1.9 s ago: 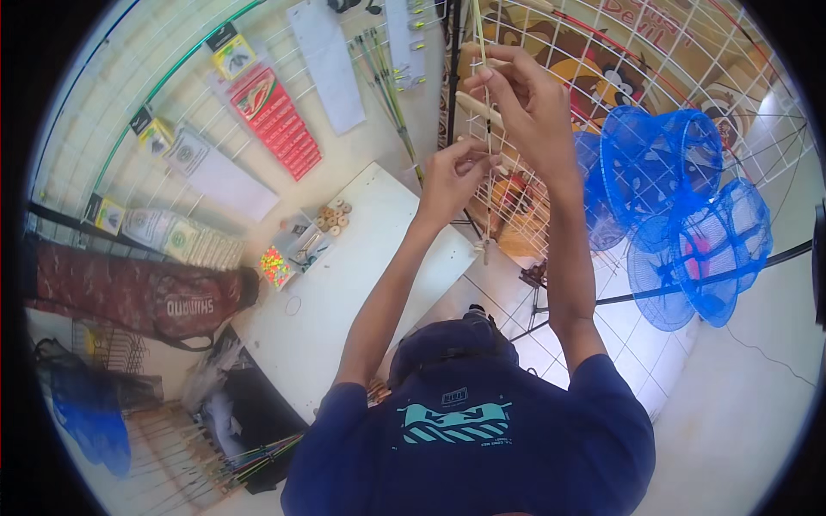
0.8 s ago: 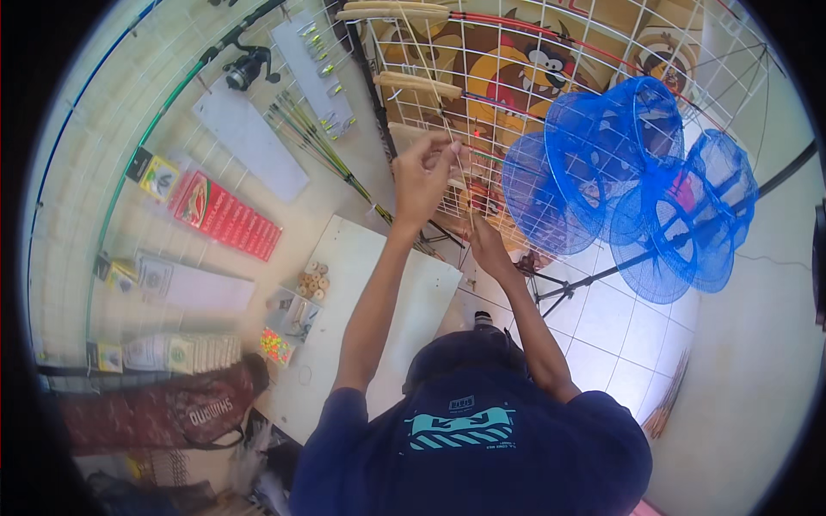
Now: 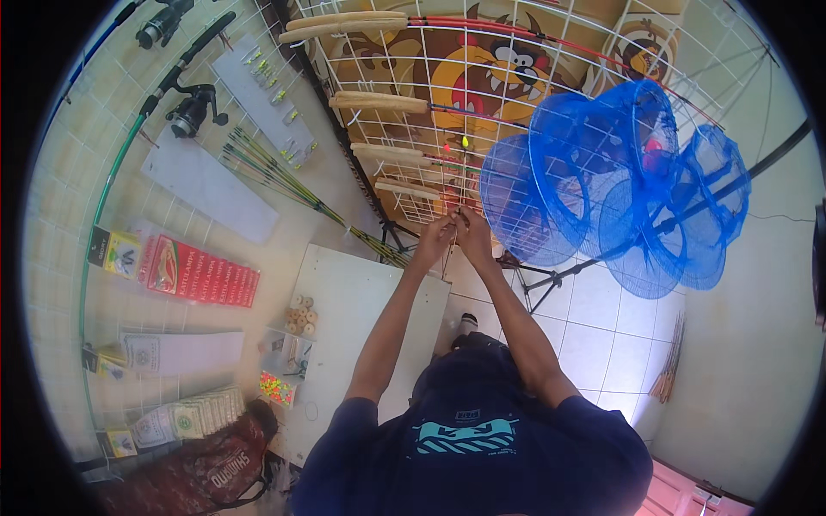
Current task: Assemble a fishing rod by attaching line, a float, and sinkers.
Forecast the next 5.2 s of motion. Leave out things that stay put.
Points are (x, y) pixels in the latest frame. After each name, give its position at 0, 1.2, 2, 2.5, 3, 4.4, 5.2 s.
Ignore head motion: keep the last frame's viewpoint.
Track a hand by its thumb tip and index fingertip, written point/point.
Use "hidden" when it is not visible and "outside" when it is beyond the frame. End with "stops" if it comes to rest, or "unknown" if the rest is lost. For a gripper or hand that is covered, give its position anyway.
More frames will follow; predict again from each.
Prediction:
pale yellow fishing rod with float: (461, 193) (448, 196) (440, 223) hidden hidden hidden hidden
left hand: (453, 228)/(457, 220) (443, 195)/(446, 188) (416, 245)/(419, 237) (382, 325)/(379, 318) (362, 410)/(359, 404) outside outside
right hand: (455, 215)/(454, 213) (452, 203)/(456, 194) (448, 267)/(459, 238) (393, 317)/(385, 300) (350, 381)/(344, 380) outside outside

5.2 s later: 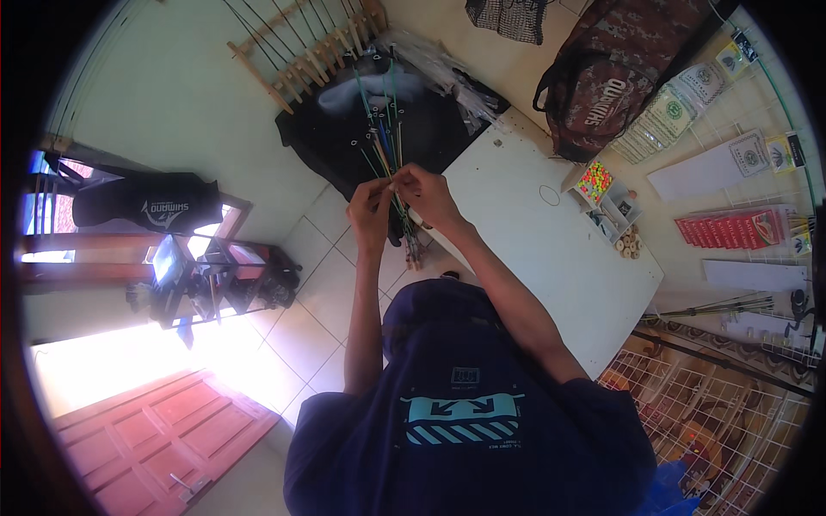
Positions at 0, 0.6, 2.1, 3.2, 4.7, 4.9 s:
green fishing rod with wooden handle: hidden (398, 172) (440, 196) (565, 162) (717, 220) (713, 195)
left hand: (390, 188)/(384, 182) (391, 188)/(390, 181) (401, 183)/(384, 168) (470, 272)/(471, 260) (647, 252)/(655, 208) (608, 238)/(619, 210)
right hand: (396, 188)/(398, 183) (396, 195)/(403, 193) (436, 197)/(430, 190) (624, 91)/(613, 65) (626, 256)/(627, 243) (631, 238)/(632, 227)

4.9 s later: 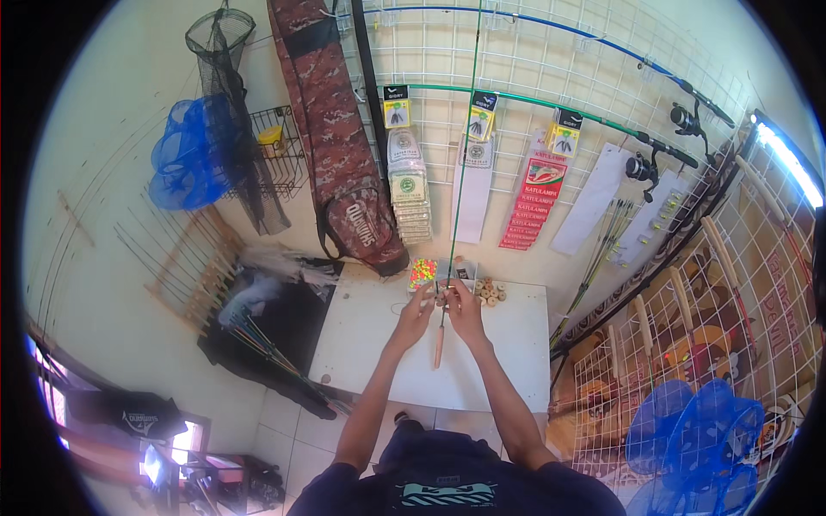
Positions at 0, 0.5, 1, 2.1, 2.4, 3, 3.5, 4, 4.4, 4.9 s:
green fishing rod with wooden handle: (457, 210) (444, 198) (437, 213) (424, 204) (428, 227) stops
small wooden line spool: hidden hidden (480, 291) (494, 310) (499, 322) (456, 323) (438, 322) (436, 313) (438, 316) (432, 324)
left hand: (434, 305)/(430, 281) (435, 318)/(433, 307) (430, 321)/(436, 313) (429, 328)/(428, 310) (425, 336)/(420, 312) (431, 341)/(421, 318) (435, 335)/(434, 319) (435, 329)/(432, 314) (437, 333)/(436, 318) (430, 338)/(428, 323)
right hand: (448, 292)/(443, 284) (437, 283)/(434, 278) (435, 296)/(435, 290) (487, 328)/(492, 309) (497, 334)/(494, 326) (456, 329)/(460, 326) (449, 324)/(447, 325) (449, 324)/(451, 317) (448, 326)/(450, 318) (467, 331)/(466, 320)

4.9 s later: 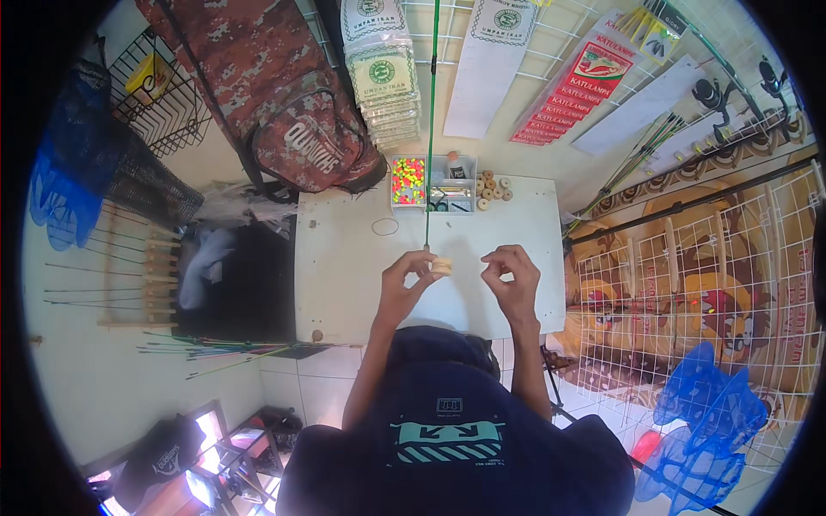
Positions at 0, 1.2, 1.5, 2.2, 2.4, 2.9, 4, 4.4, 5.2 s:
small wooden line spool: (441, 267) (450, 263) (448, 263) (451, 271) (454, 273) (460, 283) (451, 311) (446, 303) (411, 268)
left hand: (437, 277)/(432, 259) (446, 274)/(441, 252) (446, 276)/(444, 250) (449, 283)/(451, 258) (451, 286)/(454, 262) (453, 293)/(457, 271) (448, 301)/(456, 300) (449, 296)/(451, 293) (402, 254)/(412, 263)
right hand: (487, 269)/(486, 258) (464, 274)/(465, 267) (465, 274)/(466, 265) (463, 281)/(468, 271) (466, 281)/(470, 270) (469, 291)/(473, 274) (463, 317)/(464, 311) (461, 299)/(458, 297) (459, 281)/(459, 279)

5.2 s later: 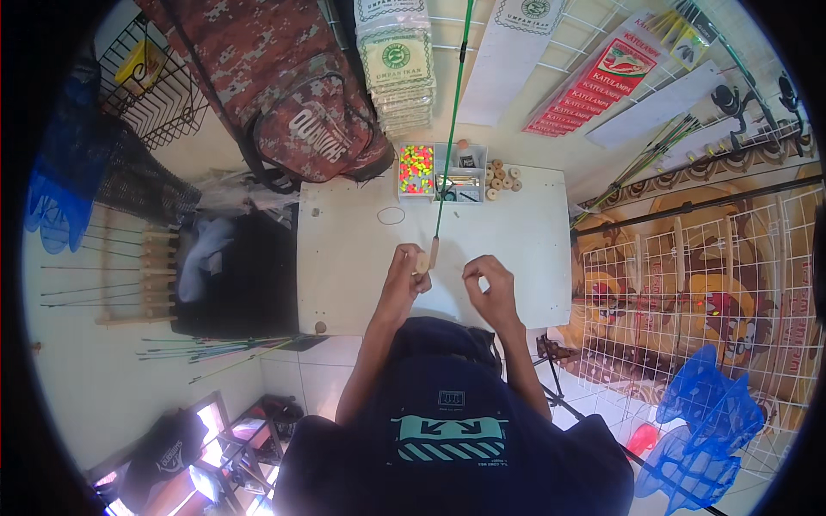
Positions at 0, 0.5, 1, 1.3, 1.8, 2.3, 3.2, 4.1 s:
small wooden line spool: (422, 263) (425, 257) (438, 265) (435, 266) (398, 277) (350, 277) (404, 267) hidden
left hand: (411, 248)/(421, 257) (435, 268)/(428, 246) (447, 275)/(441, 252) (445, 280)/(437, 255) (408, 287)/(398, 266) (357, 283)/(351, 271) (427, 273)/(424, 249) (447, 295)/(448, 287)
right hand: (470, 276)/(470, 274) (469, 263)/(474, 245) (455, 268)/(453, 258) (461, 269)/(459, 264) (535, 249)/(530, 249) (582, 256)/(577, 254) (461, 265)/(455, 263) (450, 291)/(454, 276)

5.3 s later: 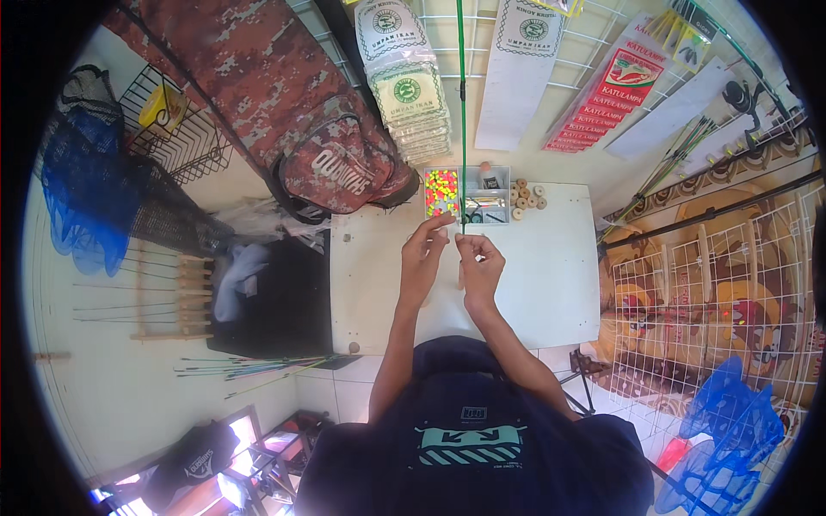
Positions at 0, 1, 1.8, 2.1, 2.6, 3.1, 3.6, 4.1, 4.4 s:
green fishing rod with wooden handle: (465, 161) (468, 159) (473, 154) (479, 156) (485, 158) (491, 162) (478, 159) (472, 151) (473, 153)
left hand: (444, 233)/(448, 219) (447, 232)/(456, 223) (457, 219)/(462, 215) (462, 217)/(468, 217) (466, 225)/(474, 220) (472, 228)/(473, 224) (466, 222)/(464, 220) (469, 195)/(468, 194) (457, 189)/(461, 186)
right hand: (459, 241)/(457, 241) (461, 235)/(461, 237) (461, 230)/(462, 232) (463, 232)/(464, 233) (474, 231)/(476, 232) (478, 235)/(480, 235) (473, 236)/(477, 231) (469, 228)/(473, 226) (468, 227)/(472, 223)

